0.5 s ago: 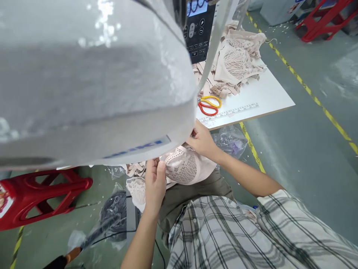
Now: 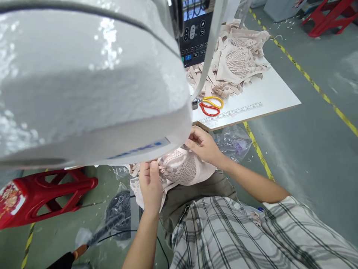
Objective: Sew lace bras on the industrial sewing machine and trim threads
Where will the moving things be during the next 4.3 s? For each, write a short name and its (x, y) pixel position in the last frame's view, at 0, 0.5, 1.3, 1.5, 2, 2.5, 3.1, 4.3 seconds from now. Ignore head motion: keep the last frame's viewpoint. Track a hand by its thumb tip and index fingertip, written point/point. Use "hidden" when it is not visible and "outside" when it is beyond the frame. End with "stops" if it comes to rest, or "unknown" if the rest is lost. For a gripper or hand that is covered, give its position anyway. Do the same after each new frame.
pale pink lace bra: (177, 168) (174, 170) (204, 192) (181, 196) (164, 189) (176, 187) (160, 188) (164, 181)
left hand: (153, 160)/(157, 158) (150, 159)/(155, 158) (179, 175)/(194, 181) (101, 190)/(93, 205) (61, 184)/(56, 197) (175, 183)/(176, 190) (197, 197)/(194, 181) (177, 176)/(178, 175)
right hand: (183, 141)/(183, 139) (177, 156)/(183, 144) (205, 182)/(200, 182) (210, 177)/(211, 181) (222, 160)/(222, 153) (181, 178)/(178, 179) (187, 158)/(190, 161) (190, 174)/(187, 175)

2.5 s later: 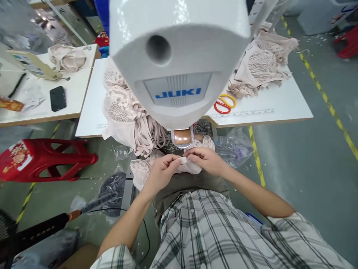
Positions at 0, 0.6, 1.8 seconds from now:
pale pink lace bra: (180, 164) (164, 164) (170, 157)
left hand: (181, 159)/(180, 167) (198, 176)/(196, 165) (183, 154)/(183, 156)
right hand: (186, 157)/(182, 159) (195, 143)/(196, 146) (195, 156)/(192, 157)

